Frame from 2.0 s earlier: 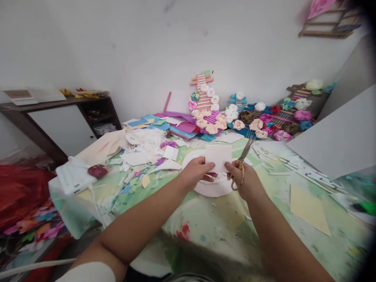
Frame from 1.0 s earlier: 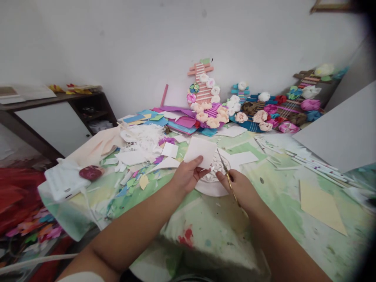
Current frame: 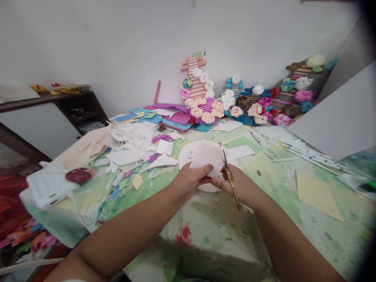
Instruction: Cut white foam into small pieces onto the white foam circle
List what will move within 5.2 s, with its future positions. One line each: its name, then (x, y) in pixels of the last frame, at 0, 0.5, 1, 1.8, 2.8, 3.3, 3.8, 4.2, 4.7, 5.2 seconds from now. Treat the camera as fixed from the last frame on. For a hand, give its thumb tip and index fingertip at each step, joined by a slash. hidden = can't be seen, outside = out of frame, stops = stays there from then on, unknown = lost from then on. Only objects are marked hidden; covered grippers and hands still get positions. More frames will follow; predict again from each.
gold-handled scissors: (227, 172) (228, 170) (226, 173) (225, 171) (224, 171) (242, 158) (242, 158) (234, 156) (233, 157) (261, 155)
small white foam sheet: (207, 160) (206, 158) (207, 167) (205, 168) (205, 170) (203, 167) (209, 178) (203, 170) (206, 168) (235, 146)
left hand: (212, 166)/(213, 160) (209, 163)/(212, 162) (210, 167)/(213, 163) (208, 166)/(210, 164) (208, 166)/(206, 163) (205, 163)/(206, 161) (209, 173)/(213, 170) (204, 165)/(207, 162) (203, 170)/(206, 161) (206, 161)/(206, 150)
right hand: (213, 181)/(217, 176) (218, 169)/(225, 181) (214, 178)/(222, 180) (217, 179)/(230, 185) (217, 176)/(226, 186) (225, 165)/(226, 167) (223, 169)/(223, 165) (224, 161)/(226, 160) (220, 162)/(221, 162) (241, 152)/(243, 155)

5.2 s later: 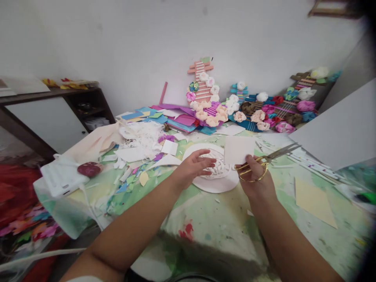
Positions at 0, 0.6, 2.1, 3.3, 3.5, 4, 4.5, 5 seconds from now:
gold-handled scissors: (263, 161) (230, 171) (228, 173) (251, 155) (232, 153) (220, 146) (237, 148) (230, 148)
small white foam sheet: (239, 150) (209, 161) (207, 166) (199, 156) (191, 148) (191, 149) (200, 157) (199, 156)
left hand: (212, 163)/(211, 153) (213, 170)/(213, 163) (211, 173)/(214, 169) (202, 163)/(200, 157) (194, 153)/(190, 149) (192, 152)/(191, 154) (204, 164)/(201, 161) (201, 163)/(199, 160)
right hand: (244, 157)/(246, 159) (221, 176)/(222, 173) (220, 181)/(232, 188) (239, 158)/(237, 162) (224, 158)/(227, 160) (217, 151)/(220, 152) (227, 152)/(227, 157) (226, 157)/(226, 157)

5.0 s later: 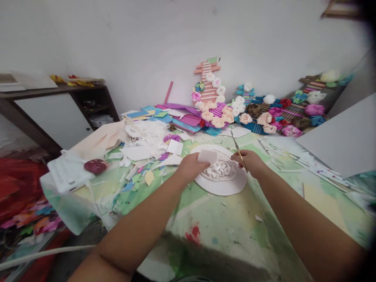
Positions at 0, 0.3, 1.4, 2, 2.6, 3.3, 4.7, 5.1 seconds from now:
gold-handled scissors: (238, 150) (239, 156) (234, 157) (237, 158) (245, 166) (249, 163) (236, 166) (235, 165)
right hand: (233, 159)/(233, 159) (234, 161)/(235, 163) (232, 164)/(238, 168) (236, 166)/(238, 170) (245, 174)/(252, 177) (246, 168)/(250, 173) (233, 174)/(242, 177) (230, 173)/(241, 176)

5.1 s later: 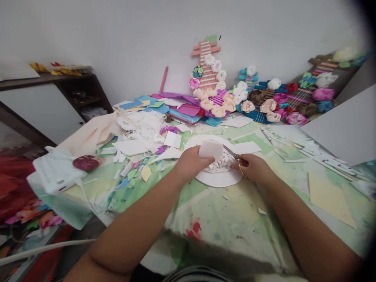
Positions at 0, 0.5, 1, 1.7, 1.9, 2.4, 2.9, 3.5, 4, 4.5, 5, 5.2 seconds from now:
gold-handled scissors: (237, 157) (261, 152) (238, 168) (232, 170) (232, 170) (230, 169) (231, 169) (230, 170) (230, 171) (264, 152) (263, 153) (266, 148)
small white foam sheet: (211, 151) (210, 151) (214, 152) (215, 153) (214, 153) (213, 153) (211, 152) (210, 152) (209, 151) (217, 158) (219, 161) (202, 146)
left hand: (214, 159)/(210, 155) (218, 158)/(215, 153) (222, 156)/(220, 152) (223, 158)/(223, 158) (222, 158)/(221, 159) (220, 157)/(219, 157) (219, 158)/(217, 157) (218, 157)/(216, 157) (216, 155)/(214, 154) (225, 161)/(224, 156) (225, 167)/(224, 162) (212, 151)/(210, 147)
right hand: (232, 166)/(243, 168) (253, 154)/(248, 157) (229, 172)/(226, 171) (224, 175)/(231, 183) (224, 174)/(232, 186) (224, 174)/(233, 186) (223, 173)/(234, 185) (222, 173)/(231, 185) (223, 173)/(233, 186) (244, 157)/(243, 162) (240, 161)/(245, 161) (247, 155)/(251, 156)

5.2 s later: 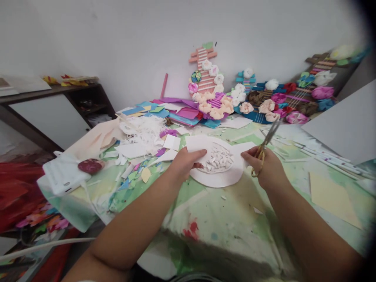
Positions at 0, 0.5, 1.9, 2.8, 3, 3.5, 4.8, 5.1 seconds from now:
gold-handled scissors: (262, 147) (227, 139) (243, 176) stops
small white foam sheet: (198, 147) (203, 151) (221, 164) (220, 166) (222, 169) stops
left hand: (208, 152)/(207, 148) (205, 151)/(203, 149) (220, 169)/(218, 169) (218, 170)/(218, 168) (220, 173)/(218, 172) stops
right hand: (243, 154)/(248, 156) (220, 147)/(225, 147) (236, 178)/(241, 185) (236, 182)/(250, 191) (235, 183)/(244, 190) (238, 181)/(250, 191) stops

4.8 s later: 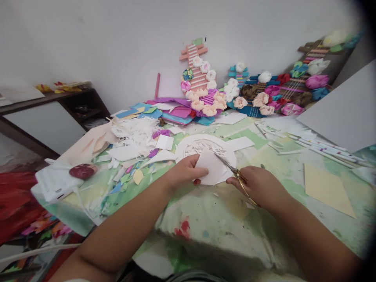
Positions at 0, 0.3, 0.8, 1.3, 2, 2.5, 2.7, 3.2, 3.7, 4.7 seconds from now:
gold-handled scissors: (235, 172) (235, 171) (230, 174) (229, 176) (228, 176) (235, 170) (241, 154) (224, 164) (221, 170) (228, 169)
small white foam sheet: (211, 167) (211, 167) (206, 171) (204, 172) (203, 173) (197, 168) (194, 160) (195, 154) (195, 152) (206, 162)
left hand: (209, 173)/(207, 170) (208, 172)/(207, 170) (209, 162)/(209, 159) (206, 162)/(208, 160) (207, 165)/(207, 165) (202, 158)/(202, 156) (195, 152)/(197, 147) (192, 145)/(195, 142) (190, 144)/(190, 142) (203, 156)/(197, 157)
right hand: (229, 179)/(244, 187) (228, 179)/(243, 186) (224, 180)/(237, 186) (224, 182)/(234, 182) (223, 183)/(236, 185) (227, 176)/(243, 185) (231, 161)/(243, 170) (215, 170)/(222, 172) (212, 173)/(217, 174) (220, 176)/(232, 184)

